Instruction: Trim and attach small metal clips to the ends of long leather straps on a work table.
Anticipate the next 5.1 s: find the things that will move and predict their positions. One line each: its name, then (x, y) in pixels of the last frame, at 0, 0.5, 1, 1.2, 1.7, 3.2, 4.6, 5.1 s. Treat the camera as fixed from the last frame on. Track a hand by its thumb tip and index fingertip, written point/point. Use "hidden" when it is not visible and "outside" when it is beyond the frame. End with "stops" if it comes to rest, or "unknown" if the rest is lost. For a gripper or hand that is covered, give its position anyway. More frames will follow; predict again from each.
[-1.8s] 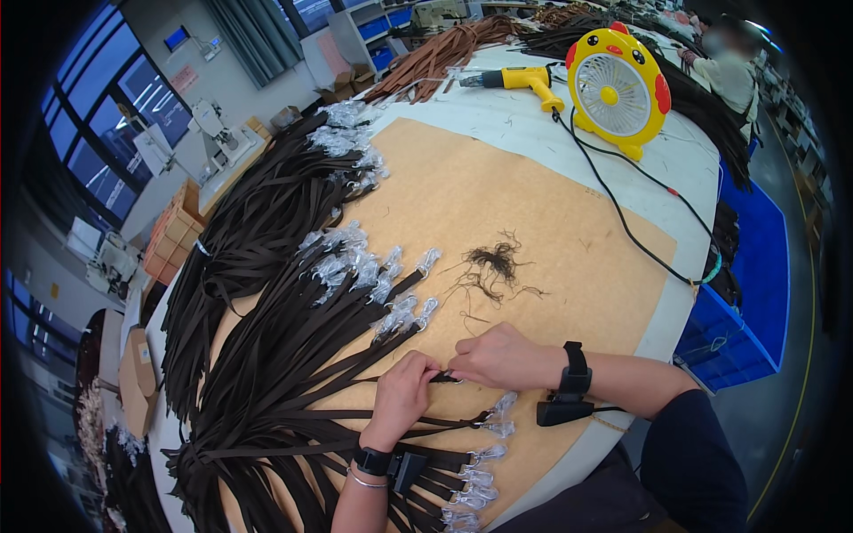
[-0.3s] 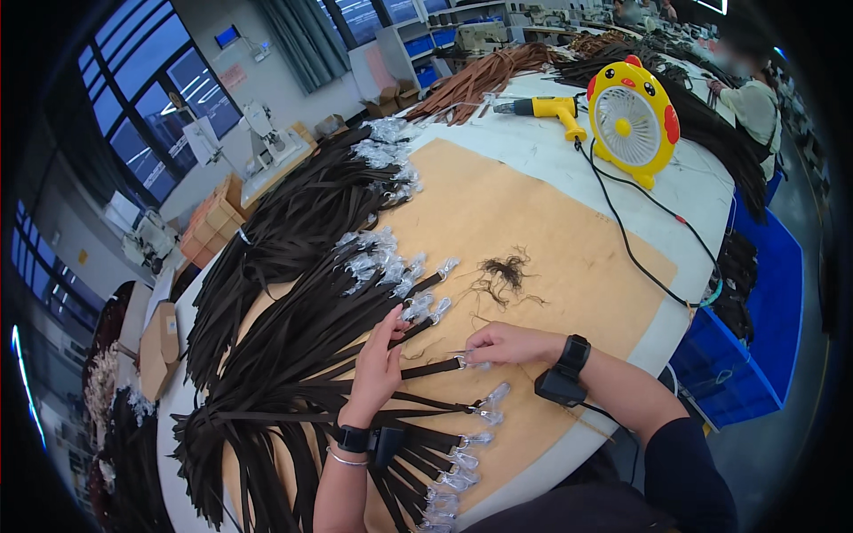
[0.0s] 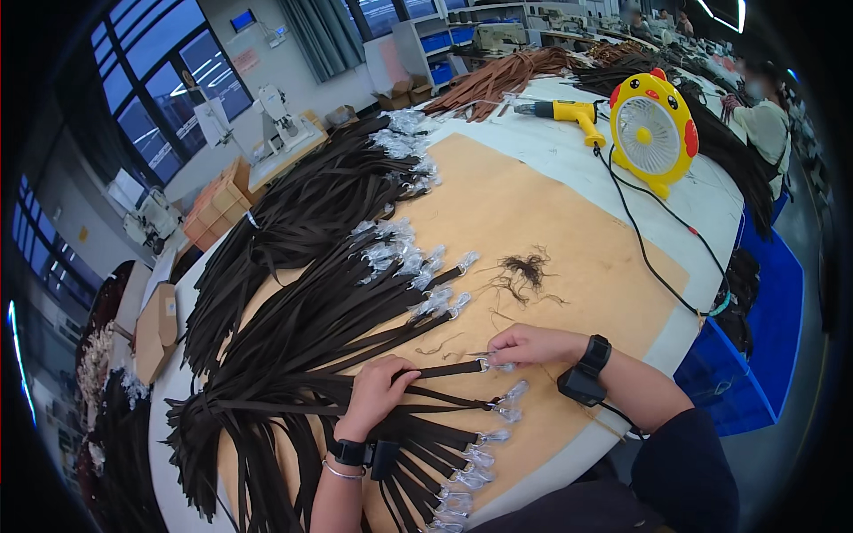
small metal thread snips: (482, 353) (469, 365) (417, 360) (486, 324) (529, 306) (519, 311) (500, 382) (501, 375)
dark leather strap with metal clip: (341, 381) (350, 383) (355, 381) (356, 421) (327, 432) hidden hidden hidden
bunch of dark leather straps with clips: (317, 416) (317, 416) (317, 416) (342, 433) (312, 450) (268, 469) (269, 455) (269, 455)
dark leather strap with metal clip: (340, 364) (340, 364) (340, 364) (340, 364) (340, 364) (340, 364) (346, 409) (358, 405)
left hand: (417, 374)/(415, 364) (424, 368)/(426, 360) (403, 396)/(399, 376) (420, 447)/(407, 411) (407, 466)/(425, 441) outside/(298, 529) (437, 387)/(437, 380) (452, 385)/(456, 364)
right hand: (488, 359)/(497, 372) (468, 371)/(470, 366) (429, 365)/(422, 354) (497, 326)/(493, 316) (529, 310)/(525, 301) (517, 316)/(513, 310) (498, 391)/(491, 380) (502, 380)/(493, 372)

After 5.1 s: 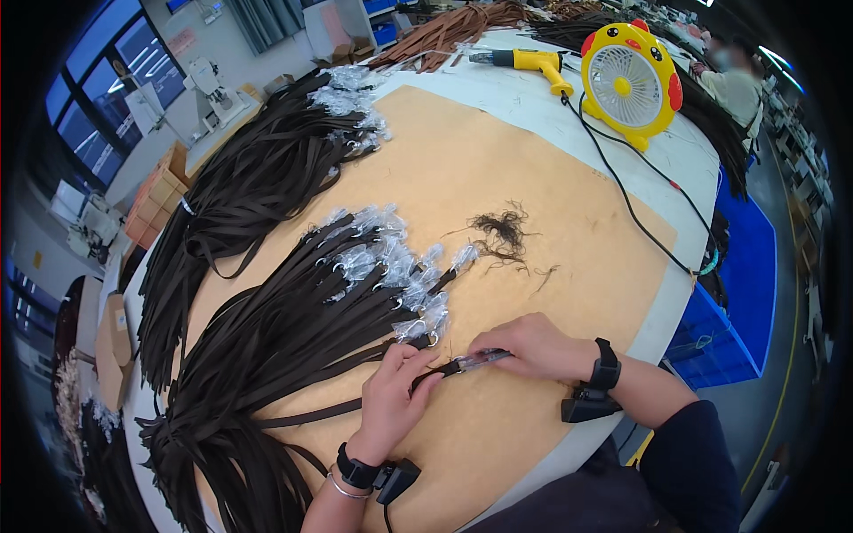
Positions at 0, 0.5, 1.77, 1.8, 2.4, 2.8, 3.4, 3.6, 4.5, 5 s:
small metal thread snips: (485, 356) (459, 363) (448, 373) (446, 373) (446, 374) (447, 375) (471, 357) (471, 363) (472, 369) (447, 382)
dark leather strap with metal clip: (327, 412) (326, 414) (327, 414) (326, 415) (327, 415) (328, 414) (321, 421) (311, 427) (329, 419) (329, 419)
left hand: (430, 374)/(432, 350) (435, 371)/(437, 366) (427, 378)/(432, 364) (428, 379)/(433, 367) (434, 382)/(431, 378) (432, 376)/(428, 373) (428, 352)/(424, 351) (425, 315)/(429, 309) (441, 397)/(431, 384) (436, 392)/(431, 385)
right hand: (487, 362)/(475, 353) (471, 374)/(467, 356) (466, 378)/(461, 365) (466, 380)/(461, 367) (462, 381)/(456, 367) (462, 381)/(466, 372) (469, 375)/(469, 359) (472, 378)/(479, 358) (475, 389)/(466, 369) (446, 391)/(447, 381)

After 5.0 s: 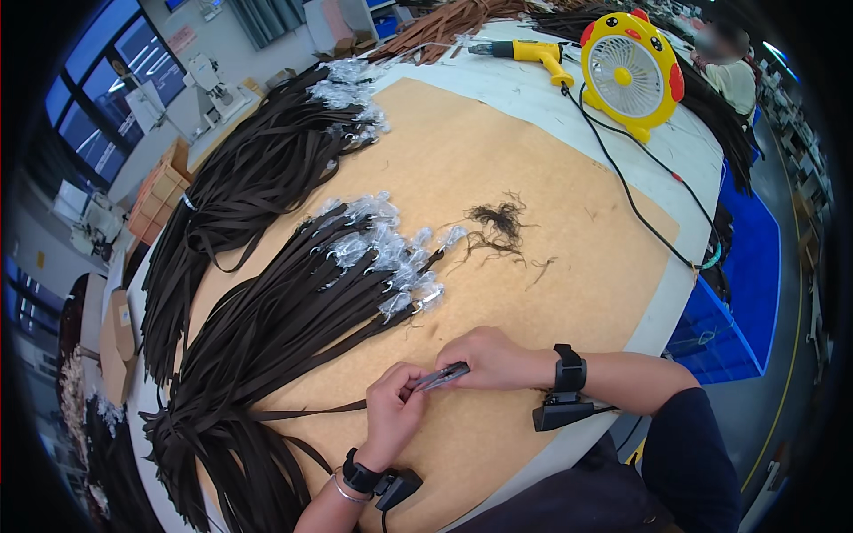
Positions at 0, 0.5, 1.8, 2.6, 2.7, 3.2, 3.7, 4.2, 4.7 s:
small metal thread snips: (443, 374) (446, 358) (448, 375) (448, 379) (449, 377) (486, 354) (473, 291) (438, 301) (484, 267)
dark leather strap with metal clip: (327, 410) (324, 412) (323, 413) (322, 413) (322, 412) (323, 415) (311, 418) stops
dark leather strap with metal clip: hidden hidden hidden hidden hidden hidden hidden (301, 366) (311, 380)
left hand: (432, 385)/(428, 378) (445, 379)/(438, 373) (425, 373)/(422, 374) (431, 392)/(425, 381) (431, 393)/(427, 383) (441, 330)/(451, 314) (440, 356)/(447, 328) (378, 348)/(378, 335) (405, 367)/(411, 364)
right hand: (442, 384)/(443, 373) (441, 373)/(439, 365) (463, 383)/(466, 371) (463, 385)/(460, 373) (463, 383)/(461, 372) (478, 363)/(475, 347) (465, 288)/(447, 303) (446, 320)/(436, 308) (481, 279)/(478, 271)

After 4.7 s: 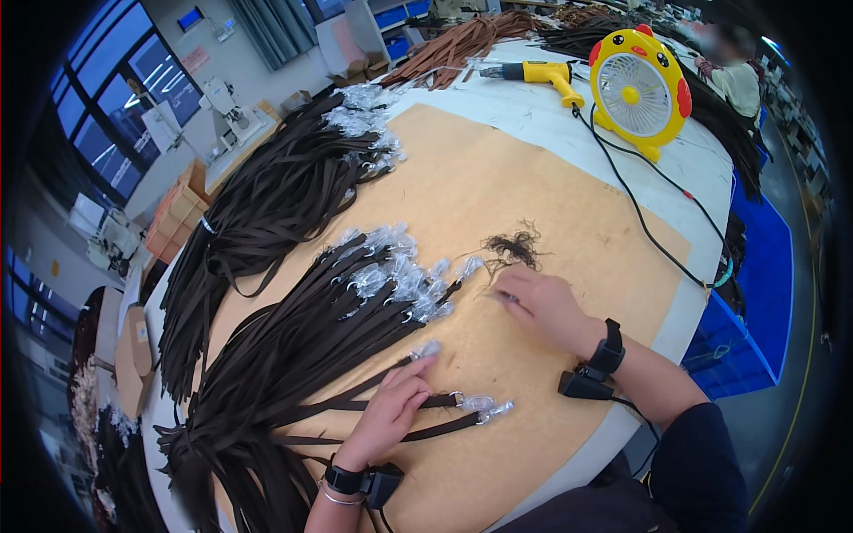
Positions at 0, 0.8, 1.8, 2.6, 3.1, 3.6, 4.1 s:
small metal thread snips: (504, 296) (476, 378) (453, 382) (454, 384) (447, 386) (448, 387) (467, 389)
left hand: (426, 392)/(432, 390) (448, 397)/(439, 390) (442, 388)/(439, 382) (404, 391)/(401, 386) (435, 392)/(432, 385) (434, 390)/(435, 385) (391, 357)/(396, 347)
right hand: (501, 308)/(497, 300) (472, 394)/(474, 376) (470, 390)/(469, 375) (466, 388)/(471, 380) (459, 391)/(460, 379) (457, 390)/(460, 380) (465, 399)/(470, 381)

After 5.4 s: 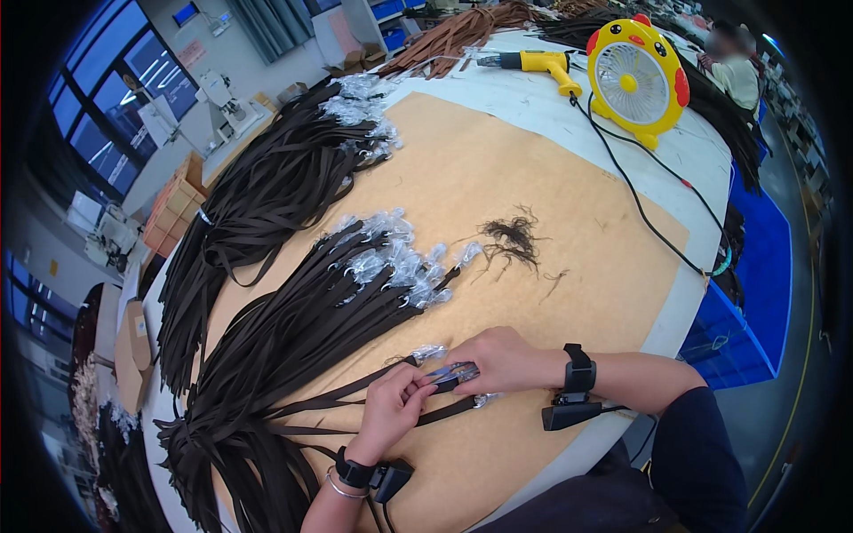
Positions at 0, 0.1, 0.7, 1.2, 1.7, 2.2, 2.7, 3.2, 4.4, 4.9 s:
small metal thread snips: (452, 373) (452, 376) (451, 363) (459, 363) (453, 384) (451, 385) (460, 369) (488, 273) (512, 271) (444, 352)
dark leather strap with metal clip: (333, 404) (333, 404) (335, 404) (335, 403) (337, 401) (337, 401) (340, 397) (336, 397) (315, 401) (322, 411)
dark leather strap with metal clip: (333, 393) (333, 393) (333, 393) (333, 393) (333, 393) (333, 393) (333, 393) (333, 393) (333, 393) (317, 404)
left hand: (432, 388)/(427, 385) (430, 387)/(427, 385) (446, 391)/(439, 380) (436, 381)/(438, 379) (433, 383)/(439, 382) (427, 386)/(431, 389) (418, 365)/(424, 365) (433, 344)/(452, 312) (399, 401)/(400, 385) (413, 411)/(414, 411)
right hand: (459, 389)/(452, 373) (456, 392)/(451, 375) (443, 378)/(444, 367) (461, 369)/(460, 353) (467, 391)/(475, 380) (463, 391)/(471, 382) (462, 371)/(458, 358) (486, 288)/(484, 292) (515, 283)/(509, 269) (444, 361)/(437, 350)

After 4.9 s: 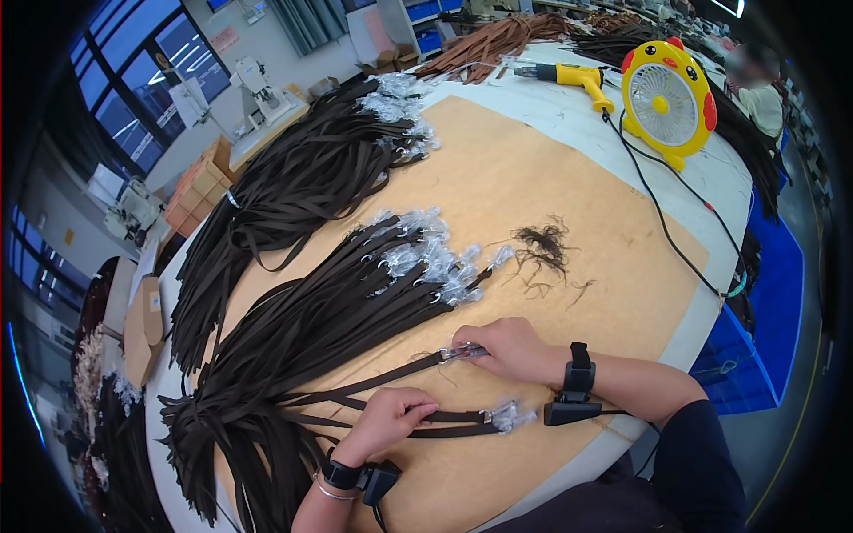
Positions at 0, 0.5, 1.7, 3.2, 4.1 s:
small metal thread snips: (468, 350) (494, 347) (467, 363) stops
dark leather strap with metal clip: (340, 392) (348, 389) (353, 393) (358, 391) (362, 389)
left hand: (432, 407)/(433, 407) (450, 371)/(451, 348) (454, 368)/(457, 355) (451, 363)/(451, 359) (449, 362)/(449, 360)
right hand: (468, 360)/(462, 349) (497, 355)/(496, 346) (480, 372)/(480, 357) (475, 372)/(470, 360) (473, 372)/(471, 362)

